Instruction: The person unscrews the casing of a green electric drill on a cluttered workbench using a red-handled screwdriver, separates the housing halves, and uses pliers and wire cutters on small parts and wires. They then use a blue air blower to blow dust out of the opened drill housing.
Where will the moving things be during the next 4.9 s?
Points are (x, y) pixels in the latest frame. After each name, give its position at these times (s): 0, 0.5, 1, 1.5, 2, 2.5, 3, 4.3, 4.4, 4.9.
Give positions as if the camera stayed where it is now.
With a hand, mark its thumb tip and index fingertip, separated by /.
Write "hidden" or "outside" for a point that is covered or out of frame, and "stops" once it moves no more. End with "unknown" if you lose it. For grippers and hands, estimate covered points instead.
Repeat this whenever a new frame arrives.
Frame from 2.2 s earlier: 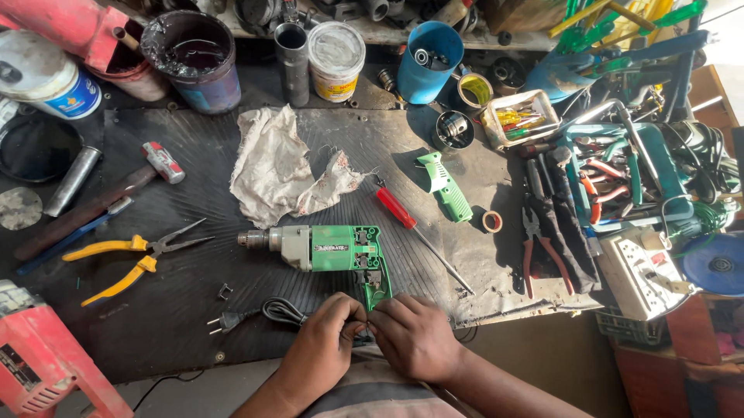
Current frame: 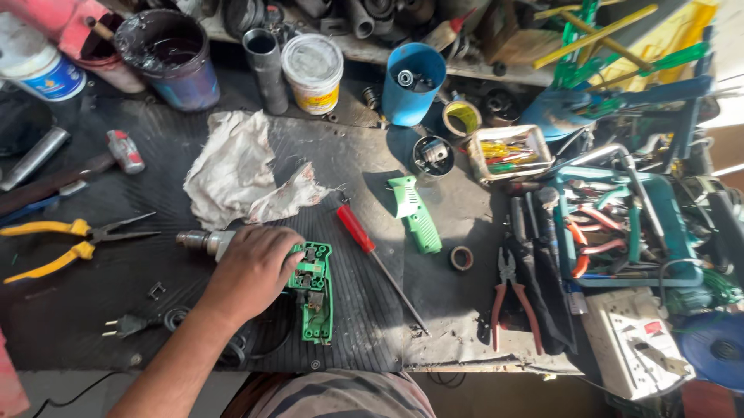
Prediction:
blue air blower with black nozzle: (716, 347) (713, 360) (711, 370) (496, 392) (471, 370) (475, 348) (477, 371) (480, 360) (479, 359) (457, 333)
left hand: (300, 257)/(296, 242) (298, 256)/(294, 241) (298, 261)/(292, 236) (300, 285)/(300, 242) (303, 285)/(303, 248) (300, 284)/(301, 230) (291, 304)/(312, 242) (294, 309)/(308, 253) (294, 310)/(307, 253) (301, 301)/(304, 249)

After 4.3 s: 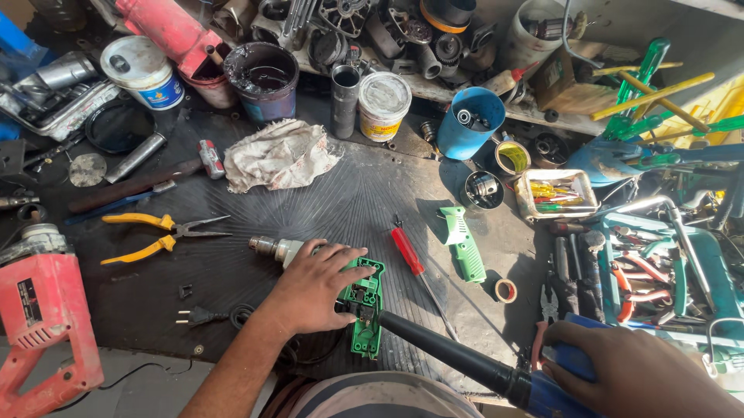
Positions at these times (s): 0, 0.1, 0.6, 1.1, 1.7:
blue air blower with black nozzle: (537, 392) (537, 392) (515, 363) (519, 371) (524, 354)
left hand: (352, 321)/(371, 270) (352, 322)/(370, 270) (359, 315)/(366, 266) (355, 300)/(366, 257) (330, 278)/(348, 227)
right hand: (547, 366)/(545, 345) (547, 363)/(548, 343) (524, 339)/(527, 318) (529, 347)/(530, 325) (536, 333)/(540, 312)

